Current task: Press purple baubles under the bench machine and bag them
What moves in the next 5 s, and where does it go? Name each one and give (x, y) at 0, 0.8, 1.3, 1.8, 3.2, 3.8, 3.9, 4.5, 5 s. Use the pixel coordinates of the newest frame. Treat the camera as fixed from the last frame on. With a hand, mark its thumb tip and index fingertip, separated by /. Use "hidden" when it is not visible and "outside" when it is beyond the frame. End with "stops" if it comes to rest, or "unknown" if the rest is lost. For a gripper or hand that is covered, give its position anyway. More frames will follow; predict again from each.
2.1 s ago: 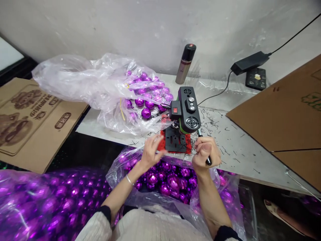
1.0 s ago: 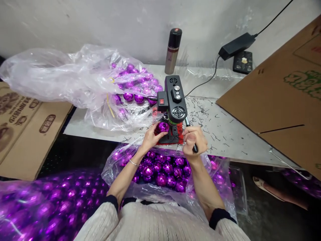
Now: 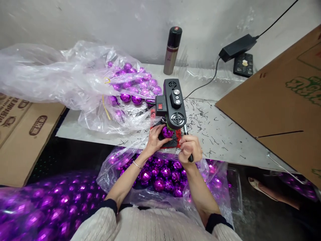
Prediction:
black press lever handle: (190, 155) (188, 153) (191, 153) (191, 153) (188, 154) (184, 153) (190, 153) (191, 154) (197, 151)
purple faceted bauble: (137, 100) (137, 100) (137, 100) (133, 100) (167, 131) (168, 131) (168, 131) hidden hidden
purple faceted bauble: (125, 98) (125, 98) (125, 98) (125, 98) (125, 98) (125, 98) (125, 98) (137, 105) (145, 121)
left hand: (171, 139)/(165, 125) (172, 138)/(166, 125) (141, 114)/(138, 106) (138, 99)/(133, 95) (170, 139)/(166, 125) (170, 138)/(166, 125) (170, 138)/(166, 125) (143, 105)/(137, 98) (142, 115)/(146, 113)
right hand: (186, 146)/(179, 149) (187, 146)/(179, 150) (187, 142)/(180, 149) (187, 142)/(180, 150) (186, 147)/(178, 149) (183, 147)/(177, 150) (187, 143)/(180, 148) (188, 142)/(180, 150) (192, 138)/(182, 148)

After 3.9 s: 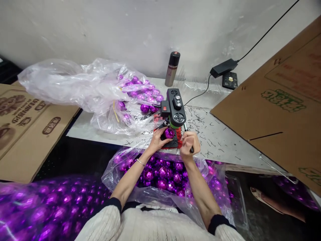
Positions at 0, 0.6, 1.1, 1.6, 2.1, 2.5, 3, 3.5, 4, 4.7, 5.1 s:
black press lever handle: (191, 146) (191, 145) (195, 142) (195, 141) (194, 143) (194, 144) (188, 148) (184, 148) (191, 146) (190, 146) (193, 143)
purple faceted bauble: (145, 108) (143, 108) (152, 121) (165, 132) (169, 133) (170, 131) (170, 130) (170, 133) (164, 158) hidden hidden
purple faceted bauble: (154, 108) (154, 108) (154, 108) (154, 108) (154, 108) (154, 108) (154, 108) (154, 108) (154, 108) (155, 109) (154, 122)
left hand: (172, 139)/(168, 127) (148, 110)/(142, 103) (148, 117)/(150, 116) (166, 135)/(161, 127) (170, 139)/(167, 129) (172, 136)/(169, 126) (172, 137)/(168, 128) (172, 137)/(168, 128) (164, 165)/(168, 158) (159, 108)/(156, 107) (155, 118)/(155, 120)
right hand: (188, 137)/(181, 143) (188, 135)/(182, 144) (191, 131)/(184, 141) (191, 130)/(184, 139) (190, 132)/(184, 140) (189, 133)/(183, 140) (186, 142)/(179, 144) (183, 143)/(178, 145) (190, 136)/(182, 144) (188, 137)/(181, 144) (190, 132)/(183, 142)

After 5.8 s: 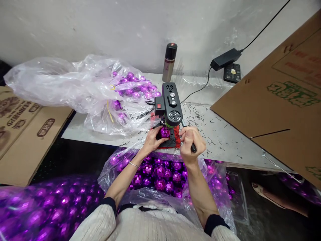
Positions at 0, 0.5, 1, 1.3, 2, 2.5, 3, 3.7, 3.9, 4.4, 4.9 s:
black press lever handle: (192, 145) (186, 149) (185, 150) (184, 149) (186, 149) (186, 149) (185, 149) (189, 147) (189, 148) (188, 148) (186, 149)
purple faceted bauble: (121, 118) (121, 118) (121, 118) (121, 118) (121, 118) (120, 123) (120, 116) (151, 129) (158, 130) (166, 131) (167, 132)
left hand: (169, 138)/(164, 126) (170, 140)/(166, 127) (170, 139)/(166, 127) (170, 139)/(166, 127) (154, 154)/(152, 133) (124, 123)/(120, 124) (124, 121)/(121, 112) (150, 128)/(152, 126) (161, 133)/(158, 125) (170, 137)/(165, 125) (171, 138)/(166, 127)
right hand: (187, 132)/(180, 141) (183, 141)/(176, 145) (182, 144)/(175, 145) (181, 145)/(174, 145) (185, 138)/(177, 145) (184, 139)/(177, 145) (184, 140)/(177, 145) (185, 136)/(179, 145) (185, 137)/(179, 145) (184, 138)/(178, 145) (183, 141)/(176, 145)

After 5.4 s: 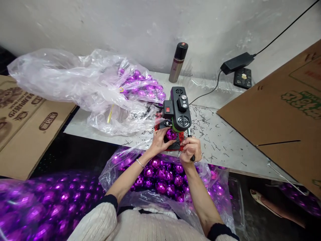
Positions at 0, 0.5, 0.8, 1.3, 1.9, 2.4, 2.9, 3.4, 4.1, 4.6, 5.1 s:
black press lever handle: (192, 155) (193, 155) (196, 153) (194, 154) (195, 154) (204, 149) (200, 151) (192, 154) (189, 154) (198, 152) (194, 154)
purple faceted bauble: (171, 135) (171, 135) (168, 156) hidden hidden hidden hidden hidden hidden hidden hidden
purple faceted bauble: hidden hidden hidden (144, 108) (151, 109) (167, 132) (170, 134) (170, 134) (170, 133) (169, 146) hidden
left hand: (174, 140)/(170, 128) (174, 139)/(170, 128) (169, 163)/(172, 148) (147, 108)/(146, 107) (153, 105)/(154, 108) (169, 136)/(165, 127) (173, 139)/(170, 128) (173, 140)/(170, 129) (173, 140)/(170, 129) (171, 157)/(169, 138) unknown
right hand: (189, 148)/(181, 150) (192, 145)/(183, 150) (194, 142)/(185, 150) (191, 143)/(184, 151) (191, 143)/(184, 151) (201, 135)/(190, 144) (197, 139)/(188, 146) (190, 147)/(182, 149) (187, 149)/(180, 150) (196, 140)/(186, 148) (192, 143)/(183, 151)

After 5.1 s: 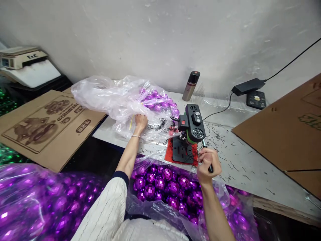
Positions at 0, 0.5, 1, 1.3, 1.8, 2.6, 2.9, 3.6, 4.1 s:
black press lever handle: (209, 165) (210, 165) (220, 157) (218, 159) (211, 165) (206, 166) (207, 164) (214, 161) (214, 154)
purple faceted bauble: hidden (160, 126) (178, 142) (181, 146) (184, 147) (184, 146) (185, 145) (158, 174) hidden
right hand: (207, 154)/(198, 161) (207, 154)/(198, 160) (214, 143)/(206, 154) (214, 146)/(205, 154) (207, 154)/(199, 159) (205, 159)/(196, 161) (206, 157)/(197, 160) (210, 150)/(200, 154) (202, 152)/(219, 143)

